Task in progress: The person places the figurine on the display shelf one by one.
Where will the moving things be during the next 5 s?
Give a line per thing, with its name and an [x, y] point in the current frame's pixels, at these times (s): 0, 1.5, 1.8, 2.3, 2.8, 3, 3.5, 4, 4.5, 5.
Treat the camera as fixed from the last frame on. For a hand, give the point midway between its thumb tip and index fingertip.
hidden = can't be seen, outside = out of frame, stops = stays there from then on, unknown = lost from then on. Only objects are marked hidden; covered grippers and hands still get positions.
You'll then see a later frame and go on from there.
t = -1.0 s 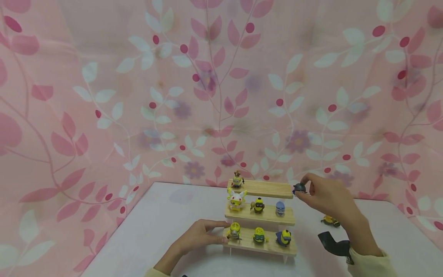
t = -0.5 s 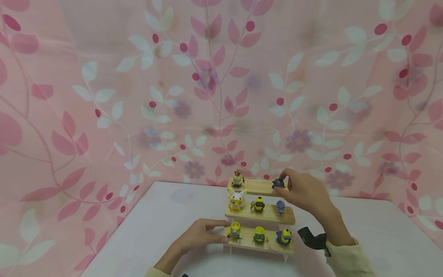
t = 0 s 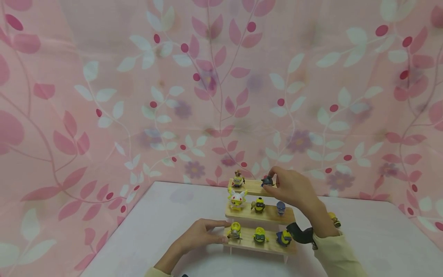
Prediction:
dark blue and white figurine: [267, 181] [257, 181] stops
right hand: [266, 185] [258, 183] [266, 186] [282, 189] [298, 194] [303, 197] [315, 206] [325, 215] [329, 218] [331, 221]

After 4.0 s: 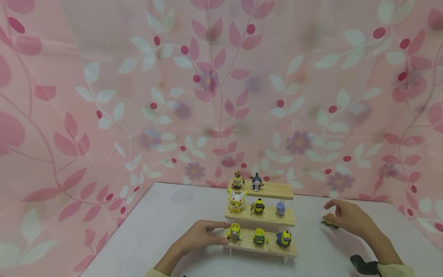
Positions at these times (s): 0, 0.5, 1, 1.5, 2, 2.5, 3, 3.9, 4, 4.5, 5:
orange-yellow minion figurine: [330, 222] [330, 220] [330, 220] [330, 221] [329, 219] [325, 211] [317, 200] [290, 186] [288, 186] [282, 184] [281, 184]
right hand: [324, 215] [329, 219] [330, 222] [331, 224] [328, 222] [323, 215] [316, 204] [290, 189] [287, 189] [281, 188] [280, 186]

